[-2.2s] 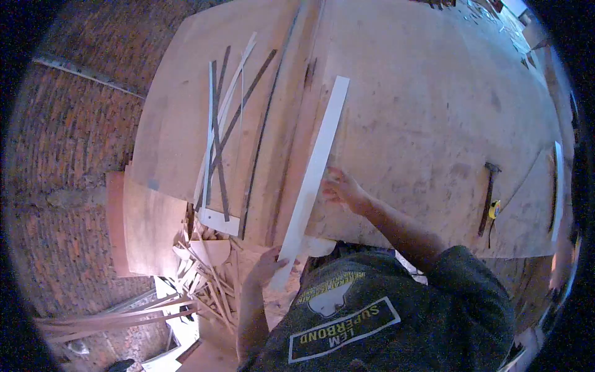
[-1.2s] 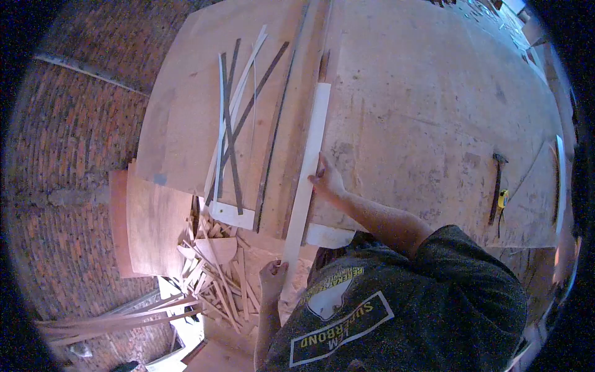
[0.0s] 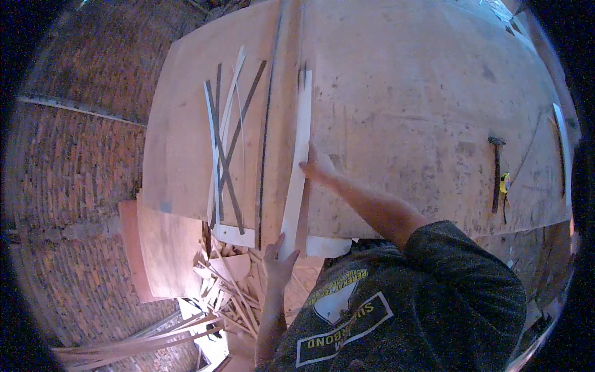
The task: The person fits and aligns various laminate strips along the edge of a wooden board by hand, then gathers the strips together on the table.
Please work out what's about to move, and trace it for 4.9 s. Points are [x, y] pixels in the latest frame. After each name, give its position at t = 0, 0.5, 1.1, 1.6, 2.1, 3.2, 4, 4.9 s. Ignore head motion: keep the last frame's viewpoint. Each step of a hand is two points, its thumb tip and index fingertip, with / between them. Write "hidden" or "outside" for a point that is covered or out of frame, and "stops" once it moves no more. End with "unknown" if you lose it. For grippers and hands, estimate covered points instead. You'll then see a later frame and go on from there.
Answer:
white laminate strip with dark back: [300, 163] [301, 154] [302, 144] [304, 133] [305, 129] [305, 110] [305, 91] [308, 74]
left hand: [297, 253]/[283, 234] [297, 243]/[283, 223] [297, 241]/[277, 218] [296, 225]/[282, 203] [298, 217]/[283, 197] [301, 192]/[286, 174] [303, 160]/[292, 148] [297, 149]/[300, 144]
right hand: [304, 161]/[311, 139] [303, 174]/[304, 162] [301, 156]/[303, 146] [302, 148]/[309, 130] [300, 175]/[307, 157] [302, 152]/[309, 133] [303, 155]/[309, 140] [308, 143]/[311, 132]

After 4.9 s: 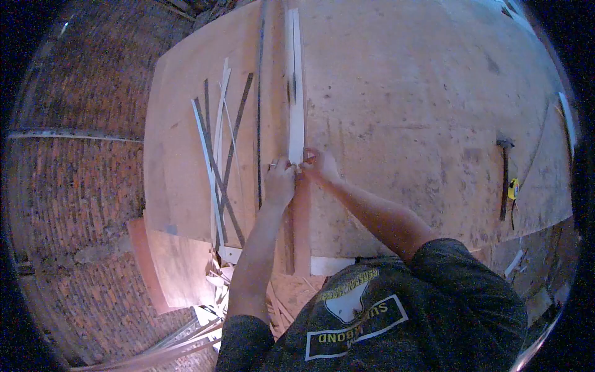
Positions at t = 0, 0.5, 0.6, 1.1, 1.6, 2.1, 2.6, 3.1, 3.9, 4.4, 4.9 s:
white laminate strip with dark back: [297, 88] [297, 78] [297, 76] [299, 67] [296, 58] [297, 56] [295, 51] [299, 46] [479, 225] [502, 283] [504, 255]
left hand: [291, 172]/[294, 167] [295, 163]/[294, 156] [295, 163]/[292, 154] [286, 239]/[278, 230] [286, 259]/[277, 257] [296, 264]/[285, 257] [296, 265]/[287, 256] [294, 273]/[286, 267] [302, 266]/[295, 260] [410, 290]/[396, 277] [414, 288]/[403, 271]
right hand: [303, 165]/[306, 150] [302, 162]/[305, 153] [301, 158]/[305, 149] [304, 141]/[304, 135] [301, 124]/[303, 120] [301, 121]/[302, 117] [295, 114]/[296, 110] [314, 95]/[312, 90] [537, 310]/[543, 303] unknown

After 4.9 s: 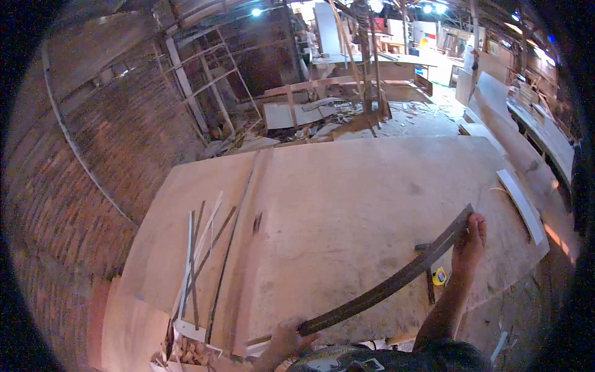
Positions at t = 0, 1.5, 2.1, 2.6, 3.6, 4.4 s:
white laminate strip with dark back: [383, 291] [245, 314] [240, 306] [239, 303] [239, 293] [241, 287]
left hand: [318, 336]/[309, 325] [240, 354]/[240, 357] [233, 350]/[235, 352] [229, 345]/[230, 347] [228, 332]/[230, 334] [229, 323]/[231, 325]
right hand: [476, 217]/[475, 215] [243, 298]/[246, 296] [242, 292]/[244, 293] [241, 294]/[242, 295] [239, 281]/[242, 282] [243, 275]/[245, 277]

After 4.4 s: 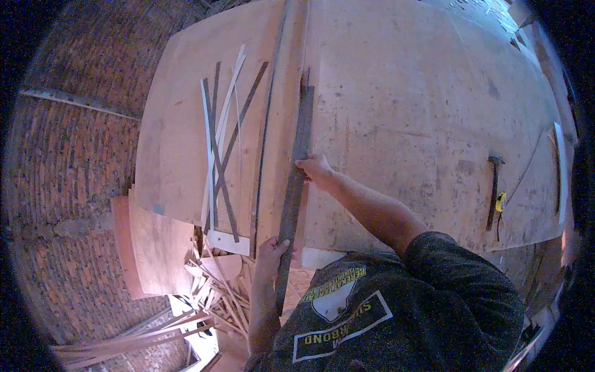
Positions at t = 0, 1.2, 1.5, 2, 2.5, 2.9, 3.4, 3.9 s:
white laminate strip with dark back: [296, 181] [294, 200] [294, 224] [290, 233] [311, 232] [308, 213] [299, 205] [295, 198]
narrow dark laminate offcut: hidden hidden [290, 220] [212, 181] [217, 167] stops
left hand: [288, 241]/[289, 240] [288, 262]/[288, 263] [280, 299]/[282, 297] [216, 251]/[219, 252] [298, 270]/[295, 258] [300, 269]/[301, 262] [296, 280]/[298, 276] [286, 272]/[282, 261]
right hand: [295, 162]/[297, 164] [295, 185]/[297, 183] [285, 233]/[287, 232] [294, 210]/[294, 200] [313, 218]/[319, 205] [305, 214]/[303, 202] [299, 198]/[303, 182] [297, 206]/[303, 180]

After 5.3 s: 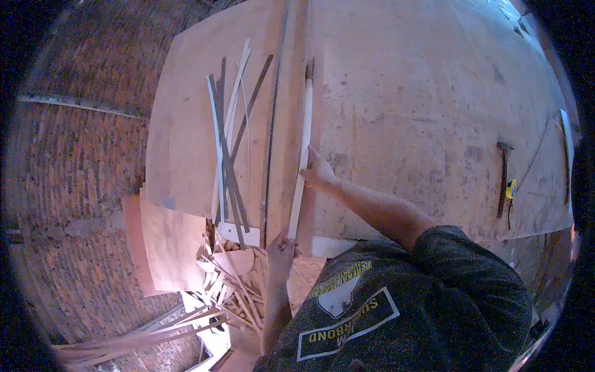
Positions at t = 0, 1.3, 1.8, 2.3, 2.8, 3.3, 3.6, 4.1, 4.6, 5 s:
white laminate strip with dark back: [302, 169] [304, 155] [304, 153] [303, 153] [303, 157] [305, 169] [301, 176] [302, 157] [303, 151] [305, 143]
left hand: [293, 241]/[287, 227] [294, 214]/[290, 203] [296, 208]/[292, 198] [294, 214]/[290, 198] [294, 223]/[288, 205] [299, 248]/[292, 230] [296, 252]/[287, 236] [295, 242]/[285, 227] [294, 233]/[285, 218] [296, 223]/[288, 210]
right hand: [305, 172]/[312, 146] [303, 167]/[311, 146] [305, 169]/[310, 150] [302, 169]/[310, 151] [302, 176]/[309, 157] [305, 195]/[310, 174] [302, 182]/[308, 161] [303, 169]/[310, 148] [302, 161]/[310, 141] [304, 154]/[309, 138]

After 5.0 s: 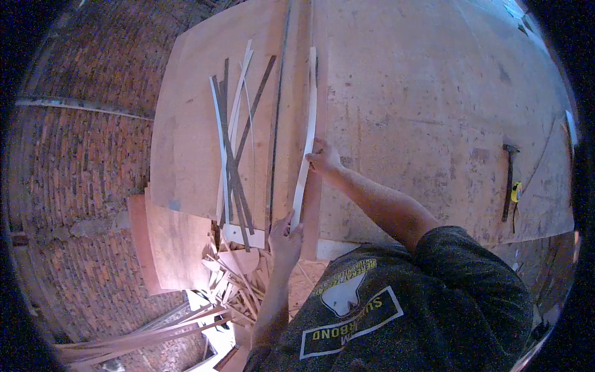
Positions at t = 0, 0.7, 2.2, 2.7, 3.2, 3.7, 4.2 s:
white laminate strip with dark back: [309, 146] [307, 147] [308, 142] [308, 136] [311, 128] stops
left hand: [300, 227]/[292, 214] [297, 235]/[288, 221] [295, 237]/[285, 215] [295, 225]/[286, 206] [298, 214]/[290, 194] [313, 178]/[299, 154] [313, 159]/[307, 139]
right hand: [308, 157]/[313, 140] [306, 160]/[309, 148] [307, 152]/[314, 133] [307, 142]/[313, 126] [309, 137]/[314, 129] [310, 136]/[313, 128] [313, 133]/[317, 125]

